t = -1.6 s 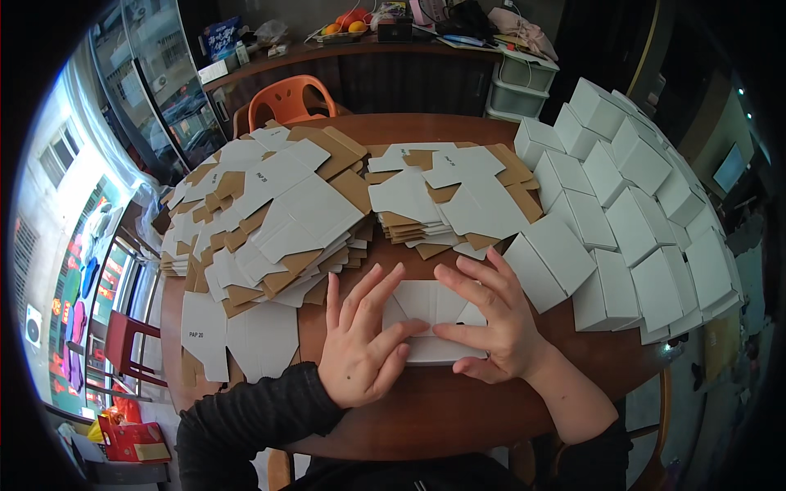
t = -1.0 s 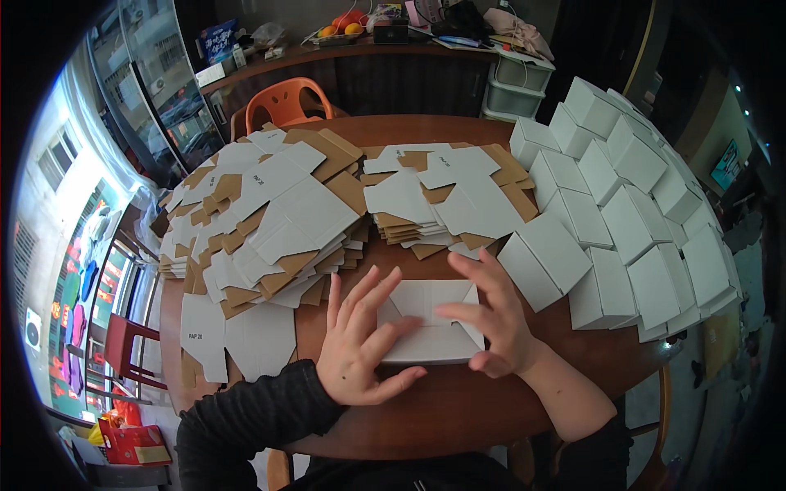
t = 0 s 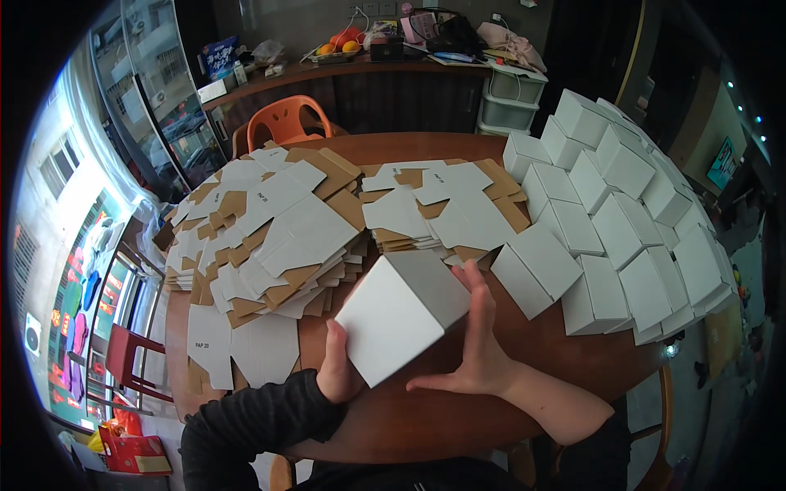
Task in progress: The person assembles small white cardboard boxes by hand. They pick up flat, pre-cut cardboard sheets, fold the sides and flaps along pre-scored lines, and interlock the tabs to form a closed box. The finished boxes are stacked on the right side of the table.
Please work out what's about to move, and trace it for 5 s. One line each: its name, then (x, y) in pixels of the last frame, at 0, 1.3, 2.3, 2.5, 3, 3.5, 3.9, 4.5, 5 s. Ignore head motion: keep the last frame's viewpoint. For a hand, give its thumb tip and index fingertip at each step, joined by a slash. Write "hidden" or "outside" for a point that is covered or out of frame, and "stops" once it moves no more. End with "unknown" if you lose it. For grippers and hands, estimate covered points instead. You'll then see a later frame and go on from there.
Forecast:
white cardboard box: (400, 314) (397, 322) (394, 352) (397, 359) (406, 362) (401, 355) (378, 314) (380, 313) (393, 319)
left hand: (324, 324)/(373, 289) (403, 386)/(359, 265) (347, 332)/(399, 285) (349, 331)/(409, 298) (349, 317)/(398, 327) (339, 320)/(392, 322) (324, 319)/(367, 282) (317, 308)/(366, 285) (373, 359)/(366, 273)
right hand: (410, 383)/(482, 278) (440, 386)/(437, 271) (542, 307)/(511, 289) (550, 309)/(522, 295) (527, 283)/(488, 267) (472, 287)/(469, 266) (470, 300)/(456, 276) (484, 281)/(474, 261) (422, 393)/(435, 385)

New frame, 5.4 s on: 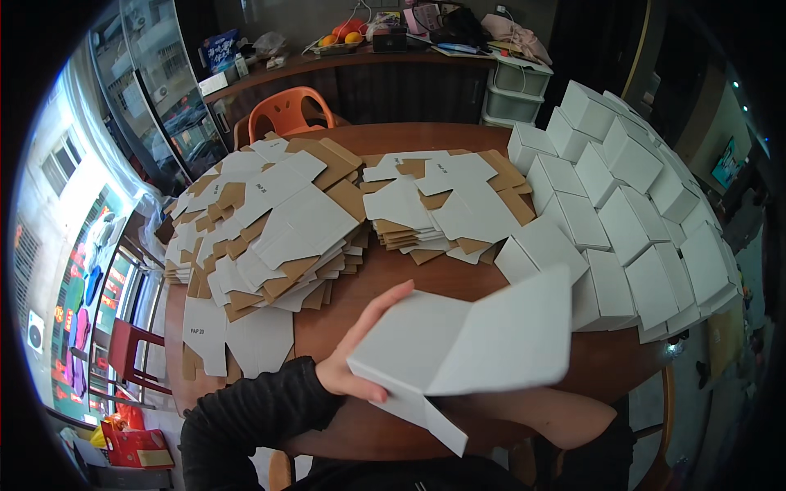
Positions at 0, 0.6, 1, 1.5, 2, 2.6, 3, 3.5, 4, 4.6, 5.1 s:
white cardboard box: (424, 350) (455, 392) (452, 392) (404, 328) (399, 309) (410, 303) stops
left hand: (384, 403)/(405, 286) (427, 449)/(438, 328) (425, 445)/(437, 329) (350, 338)/(380, 276) (342, 295)/(378, 284) (352, 296)/(374, 273) (359, 298)/(363, 258) (370, 303)/(370, 258) (373, 306)/(376, 252) stops
right hand: (425, 386)/(416, 366) (425, 387)/(418, 367) (425, 385)/(419, 365) (455, 370)/(457, 343) (476, 317)/(462, 268) (470, 296)/(448, 267) (461, 301)/(464, 261) (452, 302)/(452, 260) (448, 306)/(455, 248) (449, 303)/(461, 249) (452, 303)/(451, 254)

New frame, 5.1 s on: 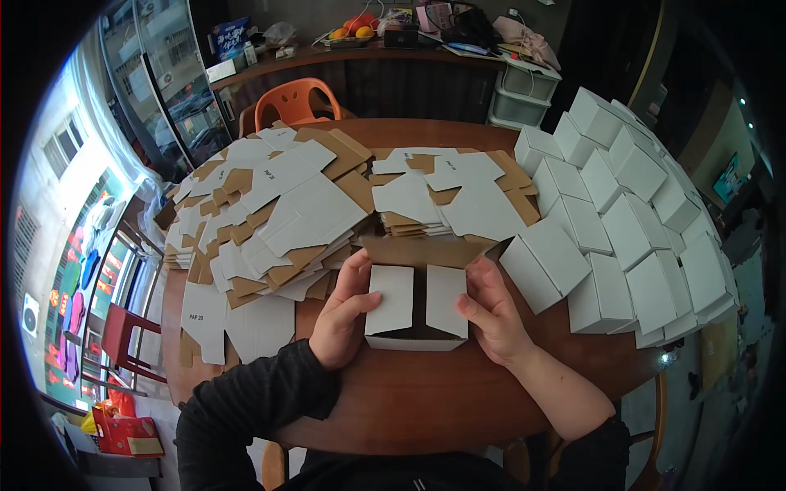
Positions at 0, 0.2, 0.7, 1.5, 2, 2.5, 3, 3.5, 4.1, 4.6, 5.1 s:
white cardboard box: (418, 302) (419, 303) (416, 307) (411, 310) (412, 310) (414, 308) (415, 308) (414, 308) (418, 310) (557, 215) (595, 213)
left hand: (376, 300)/(381, 244) (377, 300)/(384, 253) (365, 297)/(380, 273) (385, 308)/(396, 281) (388, 330)/(396, 282) (408, 351)/(400, 285) (407, 350)/(405, 288) (387, 330)/(405, 273) (390, 330)/(404, 268) (375, 290)/(380, 250) (390, 297)/(382, 254)
right hand: (458, 299)/(458, 250) (456, 301)/(457, 256) (470, 301)/(454, 273) (437, 347)/(435, 294) (426, 362)/(434, 290) (432, 353)/(440, 290) (431, 351)/(435, 292) (457, 331)/(438, 288) (444, 339)/(429, 292) (566, 238)/(602, 197) (595, 223)/(626, 197)

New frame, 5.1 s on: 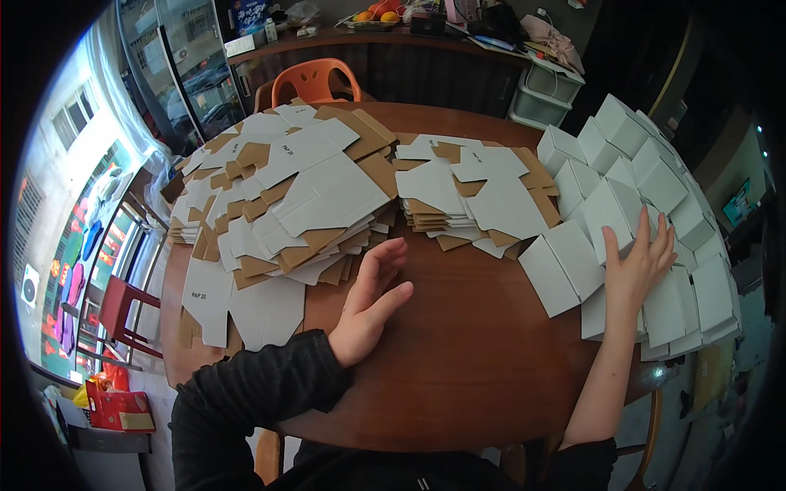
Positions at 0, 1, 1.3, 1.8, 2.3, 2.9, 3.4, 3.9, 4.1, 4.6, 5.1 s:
white cardboard box: (561, 268) (561, 270) (644, 300) (640, 283) stops
white and brown cardboard box blank: (505, 194) (505, 194) (505, 194) (505, 194) (505, 190) (445, 280) (438, 267) (442, 269) (442, 273) (453, 362) (449, 364)
left hand: (407, 288)/(401, 243) (409, 294)/(402, 245) (412, 293)/(405, 243) (408, 295)/(401, 245) (412, 288)/(401, 243) (340, 246)/(389, 240) (385, 267)/(391, 250) (389, 270)/(390, 249) (402, 286)/(392, 246) (429, 362)/(446, 312) (427, 374)/(453, 326)
right hand: (614, 230)/(646, 208) (556, 294)/(583, 266) (656, 303)/(674, 281) (649, 268)/(665, 252) (520, 245)/(522, 211) (531, 276)/(531, 261) (502, 278)/(499, 243) (505, 276)/(491, 259) (503, 274)/(487, 263) (545, 270)/(513, 279) (515, 277)/(501, 292)

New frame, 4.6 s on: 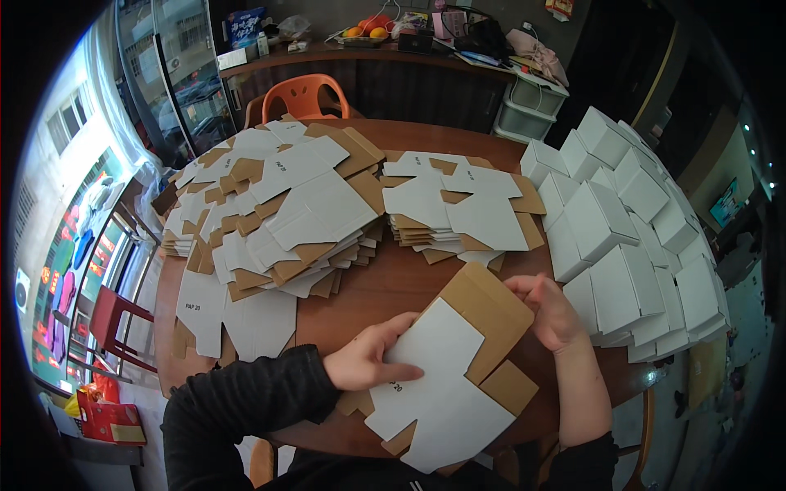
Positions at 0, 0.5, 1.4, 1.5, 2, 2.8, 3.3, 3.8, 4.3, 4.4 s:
white and brown cardboard box blank: (442, 368) (438, 371) (429, 284) (428, 284) (424, 286) (429, 307) (432, 310) (431, 321) (433, 334) (430, 334)
left hand: (419, 370)/(434, 323) (418, 381)/(441, 336) (393, 303)/(381, 264) (393, 302)/(381, 264) (400, 312)/(370, 266) (433, 361)/(383, 267) (377, 332)/(375, 254) (373, 321)/(370, 271) (396, 349)/(375, 292) (395, 349)/(376, 293)
right hand: (529, 279)/(499, 289) (500, 287)/(487, 302) (509, 278)/(482, 263) (484, 294)/(478, 265) (472, 308)/(503, 248) (479, 330)/(479, 277) (510, 300)/(472, 268) (500, 324)/(446, 313) (482, 354)/(463, 316) (482, 356)/(465, 316)

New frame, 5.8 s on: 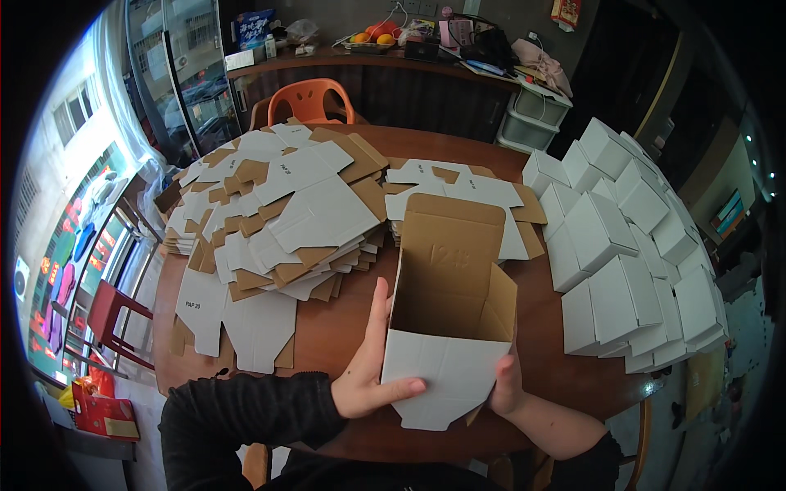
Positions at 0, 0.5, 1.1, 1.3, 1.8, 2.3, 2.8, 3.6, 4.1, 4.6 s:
white and brown cardboard box blank: (450, 329) (446, 338) (447, 351) (451, 348) (453, 345) (450, 357) (450, 364) (449, 345) (437, 339) (432, 343)
left hand: (425, 385)/(379, 280) (426, 403)/(372, 279) (419, 428)/(386, 300) (423, 427)/(386, 296) (418, 425)/(389, 295) (415, 426)/(402, 328) (415, 429)/(403, 341) (416, 395)/(403, 305) (403, 358)/(396, 293) (394, 341)/(394, 306)
right hand: (501, 362)/(497, 282) (476, 390)/(486, 290) (473, 411)/(478, 339) (475, 405)/(486, 321) (484, 399)/(497, 315) (479, 416)/(499, 325) (474, 422)/(499, 336) (480, 381)/(487, 311) (480, 345)/(473, 295) (484, 342)/(463, 309)

